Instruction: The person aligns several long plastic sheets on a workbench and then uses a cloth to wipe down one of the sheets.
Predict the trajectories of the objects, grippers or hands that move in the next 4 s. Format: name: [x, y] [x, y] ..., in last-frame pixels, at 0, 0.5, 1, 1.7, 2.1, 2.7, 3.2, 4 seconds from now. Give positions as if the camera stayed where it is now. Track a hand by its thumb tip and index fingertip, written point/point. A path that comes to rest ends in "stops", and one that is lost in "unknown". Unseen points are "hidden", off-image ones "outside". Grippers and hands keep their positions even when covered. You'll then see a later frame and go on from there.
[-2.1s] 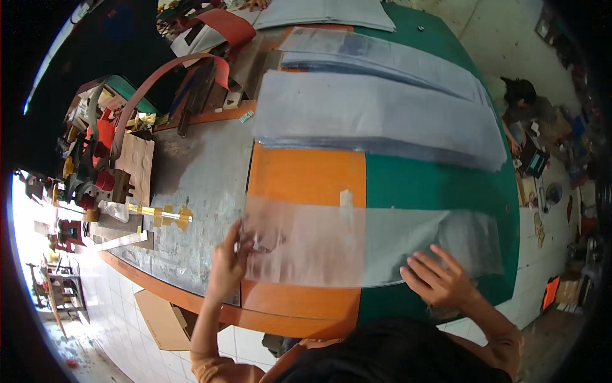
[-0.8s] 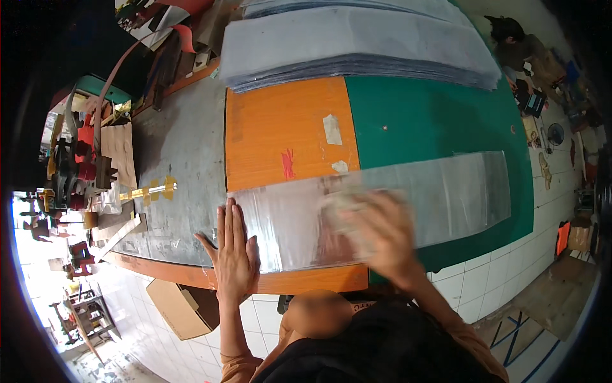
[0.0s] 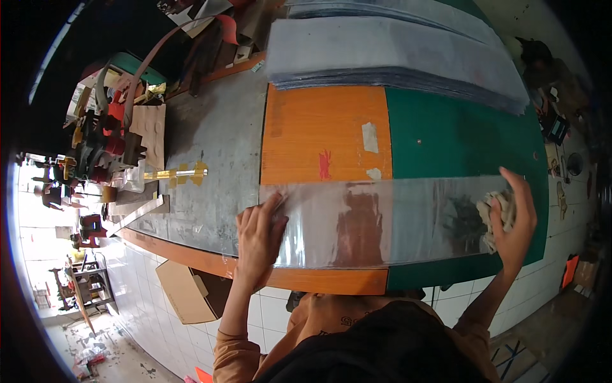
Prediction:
beige wiping cloth: [495, 218] [520, 235] [512, 269] [528, 213] [437, 265] [329, 275] [361, 228] [508, 289]
long clear plastic sheet: [392, 221] [398, 264] [399, 221] [396, 222] [395, 227] [398, 224] [399, 218] [392, 216]
left hand: [283, 222]/[277, 195] [288, 309]/[275, 314] [292, 269]/[287, 271] [293, 267]/[299, 261] [322, 275]/[307, 275] [295, 267]/[301, 256] [280, 287]/[295, 259] [255, 253]/[256, 224]
right hand: [501, 201]/[505, 174] [522, 232]/[524, 202] [518, 252]/[524, 237] [527, 226]/[531, 212] [459, 285]/[462, 273] [337, 279]/[322, 254] [378, 245]/[374, 227] [528, 291]/[515, 284]

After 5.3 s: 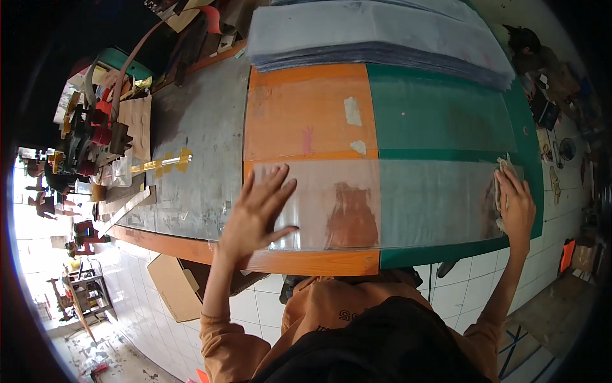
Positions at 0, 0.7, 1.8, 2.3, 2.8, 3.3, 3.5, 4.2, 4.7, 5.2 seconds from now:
beige wiping cloth: [503, 191] [460, 178] hidden [440, 214] [508, 174] [480, 256] [335, 304] [345, 258] [435, 266] [484, 241]
long clear plastic sheet: [381, 204] [381, 204] [399, 290] [382, 213] [383, 220] [383, 223] [386, 226] [402, 244] [389, 253] [388, 249]
left hand: [298, 223]/[290, 174] [274, 213]/[264, 178] [270, 326]/[256, 325] [284, 259]/[289, 251] [277, 260]/[277, 260] [295, 269]/[288, 275] [306, 271]/[294, 277] [314, 286]/[306, 280] [281, 286]/[288, 284] [275, 288]/[286, 292]
right hand: [509, 190]/[502, 170] [466, 199]/[465, 176] [568, 225]/[569, 212] [428, 254]/[430, 233] [502, 189]/[505, 173] [521, 268]/[507, 226] [362, 316]/[357, 302] [364, 237]/[342, 229] [453, 260]/[453, 241] [484, 252]/[496, 232]

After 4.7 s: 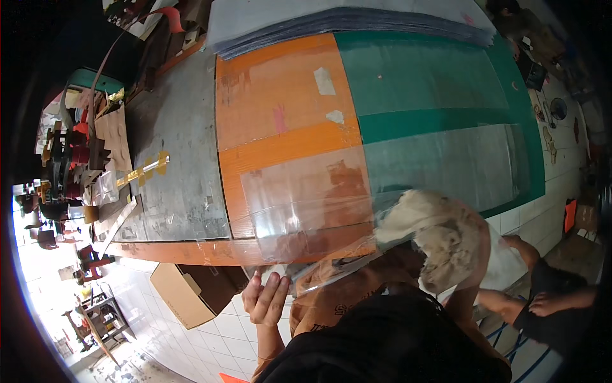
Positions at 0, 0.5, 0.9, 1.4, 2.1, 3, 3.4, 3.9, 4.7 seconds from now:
beige wiping cloth: [435, 237] [485, 205] [525, 189] [495, 173] [506, 204] [511, 172] [527, 96] [385, 169] [507, 145]
long clear plastic sheet: [382, 230] [381, 227] [377, 205] [379, 195] [373, 193] [368, 194] [360, 63] [352, 82] [352, 82]
left hand: [275, 280]/[282, 276] [271, 282]/[283, 285] [239, 266]/[250, 270] [361, 222]/[355, 177] [506, 175]/[511, 154] [240, 202]/[231, 188] [189, 143]/[189, 155] [313, 268]/[312, 228] [294, 257]/[296, 234]
right hand: [454, 229]/[451, 209] [486, 217]/[496, 195] [526, 194]/[530, 182] [498, 161]/[519, 154] [512, 216]/[516, 195] [501, 156]/[498, 129] [533, 92]/[528, 80] [388, 201]/[389, 166] [523, 143]/[520, 132]

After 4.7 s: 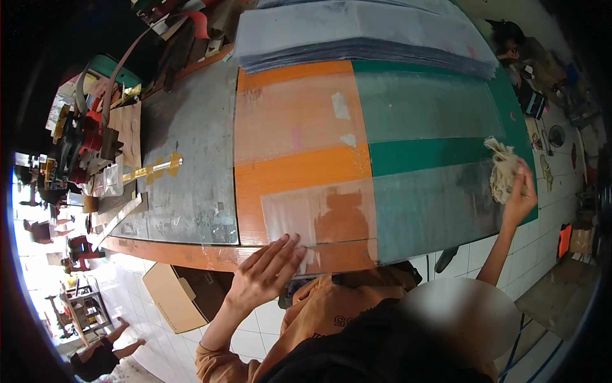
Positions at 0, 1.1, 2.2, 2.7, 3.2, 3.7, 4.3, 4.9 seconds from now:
beige wiping cloth: [503, 172] [496, 230] [524, 217] [552, 189] [309, 225] [513, 154] [352, 299] [354, 260]
long clear plastic sheet: [379, 220] [379, 220] [382, 215] [388, 217] [378, 200] [376, 207] [379, 214] [382, 210]
left hand: [297, 269]/[301, 247] [303, 239]/[281, 188] [290, 225]/[278, 175] [230, 262]/[225, 262] [278, 255]/[276, 254] [274, 255]/[274, 255] [293, 260]/[276, 273] [308, 293]/[308, 300]
right hand: [517, 170]/[515, 160] [497, 207]/[497, 186] [534, 194]/[537, 192] [563, 208]/[562, 192] [306, 259]/[299, 240] [512, 168]/[513, 156] [353, 294]/[336, 281] [362, 251]/[351, 211]

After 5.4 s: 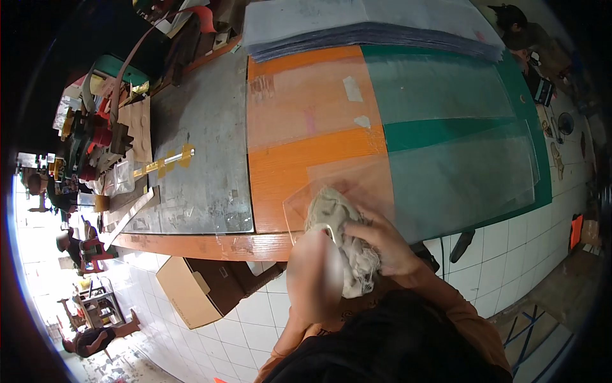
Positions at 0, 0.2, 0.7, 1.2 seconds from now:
beige wiping cloth: [342, 239] [340, 236] [374, 228] [487, 179]
left hand: [321, 266]/[319, 231] [303, 277]/[305, 247] [262, 247]/[267, 245] [224, 221]/[208, 210]
right hand: [345, 227]/[329, 205] [350, 210]/[334, 195] [404, 204]/[385, 187] [519, 184]/[510, 169]

